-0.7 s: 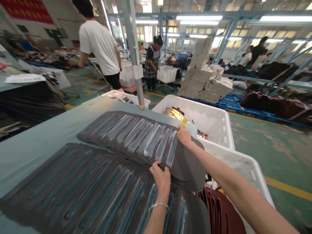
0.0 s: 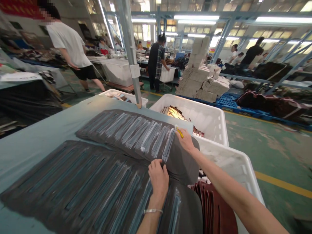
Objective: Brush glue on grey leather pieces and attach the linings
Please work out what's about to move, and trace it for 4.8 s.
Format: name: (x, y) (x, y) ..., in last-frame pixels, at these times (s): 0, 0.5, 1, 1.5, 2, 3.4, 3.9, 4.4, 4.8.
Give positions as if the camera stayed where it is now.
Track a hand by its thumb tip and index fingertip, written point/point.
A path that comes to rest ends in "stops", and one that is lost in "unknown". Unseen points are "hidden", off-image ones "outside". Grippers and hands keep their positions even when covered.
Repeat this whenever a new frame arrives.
yellow-handled glue brush: (179, 133) (171, 130) (164, 146) (166, 140) (165, 139) (171, 139) outside hidden hidden
left hand: (163, 166)/(162, 162) (168, 164)/(166, 158) (168, 165)/(165, 158) (168, 165)/(166, 158) (168, 166)/(166, 158) (158, 193)/(159, 207) unknown
right hand: (177, 133)/(177, 130) (170, 131)/(170, 131) (165, 144)/(164, 145) (165, 136)/(167, 138) (165, 133)/(167, 134) (167, 140)/(167, 136) unknown

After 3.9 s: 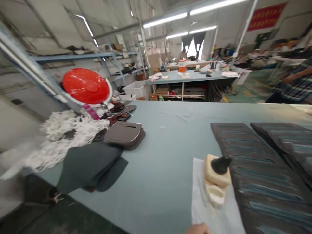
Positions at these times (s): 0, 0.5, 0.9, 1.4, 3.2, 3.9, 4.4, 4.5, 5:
yellow-handled glue brush: outside (149, 185) (153, 196) hidden (130, 141) (100, 122) (132, 119) (134, 119) (106, 130)
dark fabric lining: (90, 165) (64, 166) (80, 163) (150, 162) (148, 156) stops

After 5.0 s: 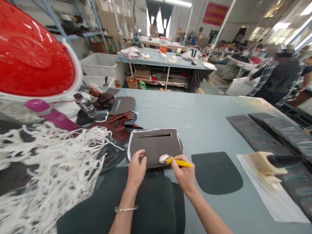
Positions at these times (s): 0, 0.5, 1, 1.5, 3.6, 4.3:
yellow-handled glue brush: (175, 161) (190, 153) (183, 139) (180, 133) (194, 144) (189, 143)
grey slotted leather piece: (155, 148) (155, 147) (155, 148) (154, 148) (152, 142) (149, 142)
right hand: (173, 162)/(173, 164) (189, 152)/(189, 154) (181, 137)/(180, 138) (180, 132)/(178, 133) (186, 149)/(184, 144) (177, 146)/(182, 146)

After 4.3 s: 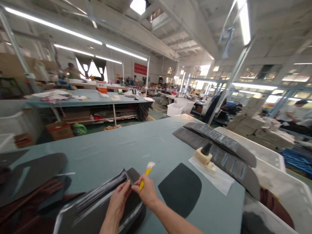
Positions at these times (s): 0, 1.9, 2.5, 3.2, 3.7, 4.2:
yellow-handled glue brush: (146, 175) hidden (198, 166) (195, 164) stops
grey slotted leather piece: (97, 207) (192, 197) (186, 186) (184, 184) (183, 183) (181, 185)
left hand: (132, 181)/(131, 182) (182, 184)/(179, 179) (178, 192)/(174, 200) (171, 196)/(168, 199) (170, 193)/(166, 193) (168, 194)/(164, 194)
right hand: (135, 187)/(139, 184) (201, 169)/(199, 172) (197, 170)/(196, 169) (194, 170)/(194, 169) stops

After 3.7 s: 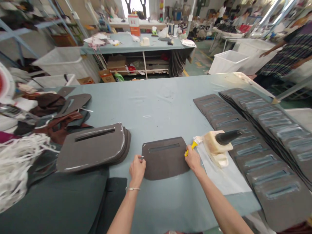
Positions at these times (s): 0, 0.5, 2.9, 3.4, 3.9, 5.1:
yellow-handled glue brush: (193, 146) (192, 147) hidden (140, 173) (175, 162) (196, 157)
dark fabric lining: (54, 205) (54, 205) outside (97, 217) (147, 181) (167, 176)
left hand: (143, 160)/(142, 158) (142, 159)/(140, 157) (64, 213)/(67, 207) (106, 198)/(117, 194) (136, 177)/(127, 173) (145, 174)/(140, 170)

